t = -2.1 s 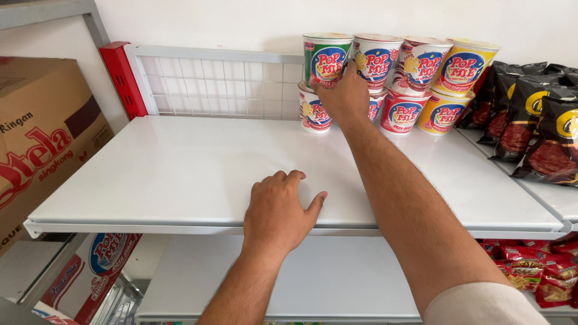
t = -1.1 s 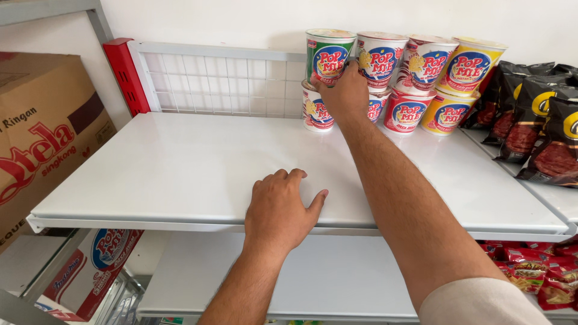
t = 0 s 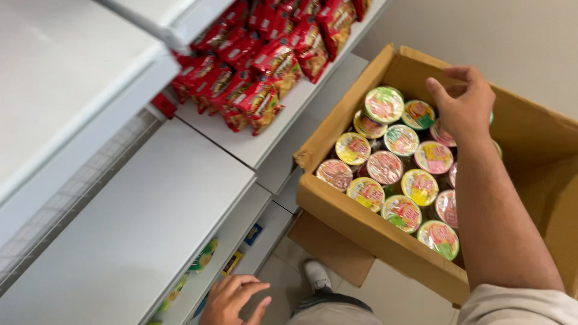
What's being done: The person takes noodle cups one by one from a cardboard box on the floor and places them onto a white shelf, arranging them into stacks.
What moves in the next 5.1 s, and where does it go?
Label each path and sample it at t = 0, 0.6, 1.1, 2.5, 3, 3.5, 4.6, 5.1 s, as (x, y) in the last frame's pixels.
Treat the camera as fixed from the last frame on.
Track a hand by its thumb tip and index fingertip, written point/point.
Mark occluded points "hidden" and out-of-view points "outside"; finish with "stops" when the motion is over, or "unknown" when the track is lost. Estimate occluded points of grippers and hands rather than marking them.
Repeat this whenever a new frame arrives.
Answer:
light green Pop Mie noodle cup: (384, 106) (384, 107) (389, 97) hidden hidden hidden hidden outside
left hand: (268, 297)/(269, 286) (279, 301)/(275, 291) (275, 304)/(274, 292) unknown
right hand: (431, 81)/(444, 75) (374, 125)/(409, 90) (384, 115)/(404, 91) unknown

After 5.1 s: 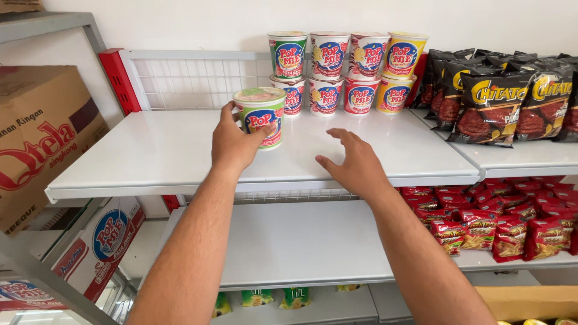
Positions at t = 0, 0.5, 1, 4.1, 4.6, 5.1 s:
light green Pop Mie noodle cup: (261, 117) (246, 108) (247, 99) hidden hidden hidden
left hand: (273, 128)/(233, 103) (253, 117)/(225, 98) (255, 107)/(230, 93) unknown
right hand: (320, 159)/(329, 131) (325, 161)/(334, 150) (324, 159)/(334, 151) outside outside outside

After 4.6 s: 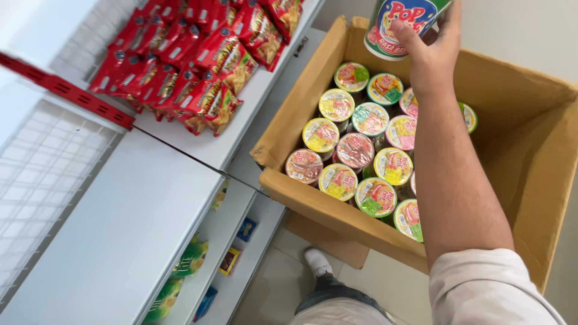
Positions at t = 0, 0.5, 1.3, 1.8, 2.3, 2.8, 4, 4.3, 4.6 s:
dark green Pop Mie noodle cup: (404, 22) outside hidden hidden hidden hidden hidden hidden hidden
right hand: (396, 23)/outside outside unknown

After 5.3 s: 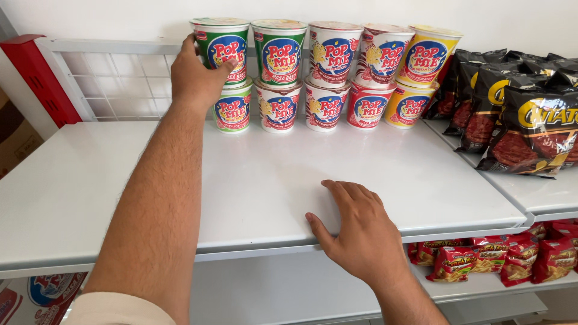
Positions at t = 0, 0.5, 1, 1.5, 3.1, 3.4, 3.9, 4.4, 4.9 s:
light green Pop Mie noodle cup: hidden hidden outside outside outside outside (541, 247) (308, 196) (285, 155)
left hand: (234, 63)/(205, 41) (233, 35)/(204, 18) outside outside unknown
right hand: (311, 215)/(325, 184) (317, 216)/(331, 184) outside/(542, 317) outside outside outside (543, 246)/outside (300, 204)/(339, 113) (304, 189)/(304, 134)

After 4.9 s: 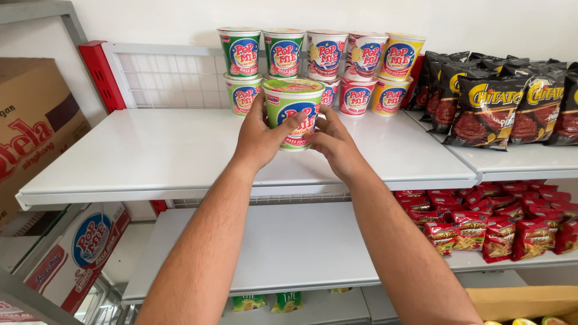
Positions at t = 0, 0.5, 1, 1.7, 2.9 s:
light green Pop Mie noodle cup: (293, 113) (282, 100) (288, 100) (285, 104) (200, 99)
left hand: (311, 110)/(278, 86) (248, 76)/(276, 87) (251, 84)/(266, 83) (299, 110)/(261, 87) (203, 111)/(178, 94)
right hand: (305, 136)/(306, 103) (295, 127)/(307, 96) (297, 126)/(303, 102) (285, 135)/(303, 100) (274, 170)/(282, 140)

